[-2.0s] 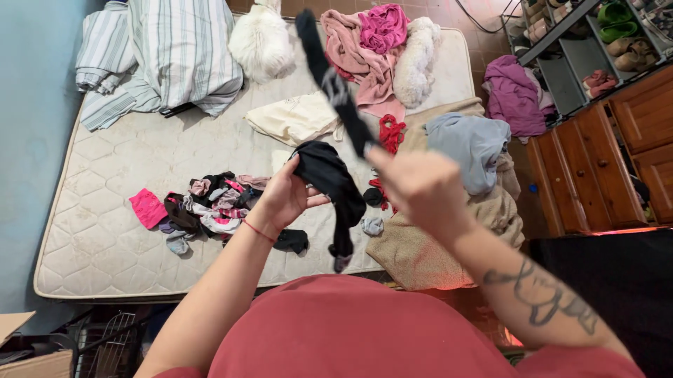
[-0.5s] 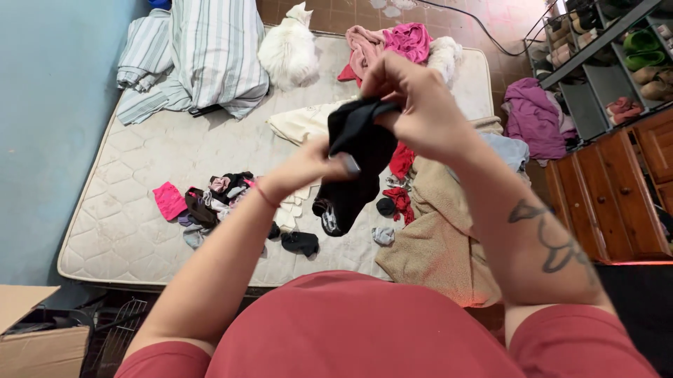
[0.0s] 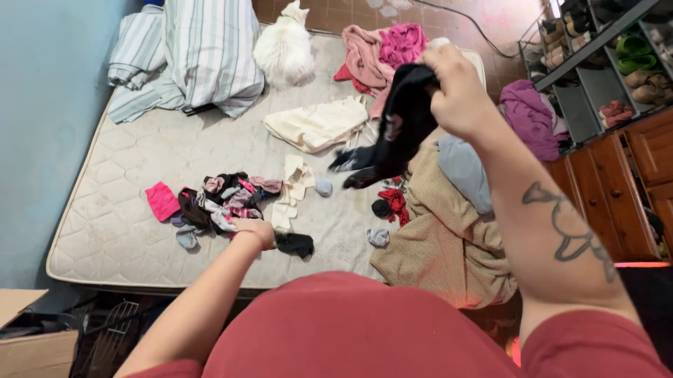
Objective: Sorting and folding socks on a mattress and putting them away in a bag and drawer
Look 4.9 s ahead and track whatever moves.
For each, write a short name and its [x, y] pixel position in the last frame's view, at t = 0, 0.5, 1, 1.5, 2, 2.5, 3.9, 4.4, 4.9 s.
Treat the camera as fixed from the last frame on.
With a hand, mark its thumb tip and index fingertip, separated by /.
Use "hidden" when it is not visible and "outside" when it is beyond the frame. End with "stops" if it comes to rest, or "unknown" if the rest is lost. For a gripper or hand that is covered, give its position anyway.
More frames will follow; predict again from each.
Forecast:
black socks with white lettering: [400, 124] [459, 63] [375, 238] [315, 215] [341, 176] [325, 187] [310, 183] [322, 185] [318, 186]
right hand: [434, 94]/[415, 72] [431, 119]/[453, 101] [360, 221]/[360, 211] [341, 187]/[333, 162] [341, 148]/[335, 121] [344, 136]/[330, 119] [322, 232]/[304, 205] [336, 183]/[323, 175] [327, 200]/[323, 183]

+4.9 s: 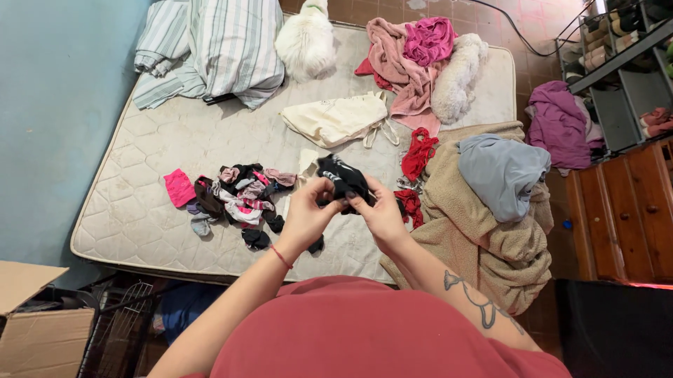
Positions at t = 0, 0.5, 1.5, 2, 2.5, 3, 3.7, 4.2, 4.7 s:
black socks with white lettering: [343, 178] [345, 182] [334, 258] [347, 234] [334, 240] [367, 220] stops
white ankle sock: [240, 210] [240, 210] [240, 210] [240, 210] [240, 210] [240, 210] [202, 218] stops
black sock with red marks: hidden hidden hidden hidden hidden hidden [254, 177] [286, 243] [283, 236]
left hand: [343, 204]/[336, 199] [344, 222]/[340, 225] [352, 191]/[351, 196] [354, 250]/[339, 214] [328, 230]/[320, 223] [257, 242]/[259, 234] [201, 218]/[203, 213] [236, 219]/[242, 207] [232, 197]/[234, 199]
right hand: [351, 194]/[348, 176] [364, 187]/[366, 165] [349, 246]/[333, 245] [357, 219]/[352, 229] [327, 225]/[328, 200] [351, 222]/[353, 206] [258, 185]/[261, 181] [288, 253]/[289, 253] [240, 190]/[246, 182]

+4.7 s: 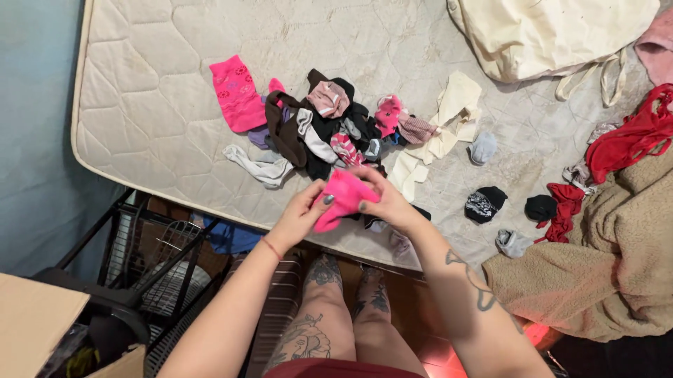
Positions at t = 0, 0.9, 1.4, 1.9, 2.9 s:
bright pink ankle sock: [343, 197] [447, 187] [448, 229] [444, 260] [454, 236]
left hand: [335, 204]/[335, 200] [464, 220]/[461, 218] [475, 245]/[472, 256] [455, 268]/[456, 257] [451, 248]/[445, 235]
right hand: [355, 204]/[358, 167] [464, 233]/[467, 213] [479, 258]/[472, 251] [530, 269]/[522, 275] [488, 293]/[507, 277]

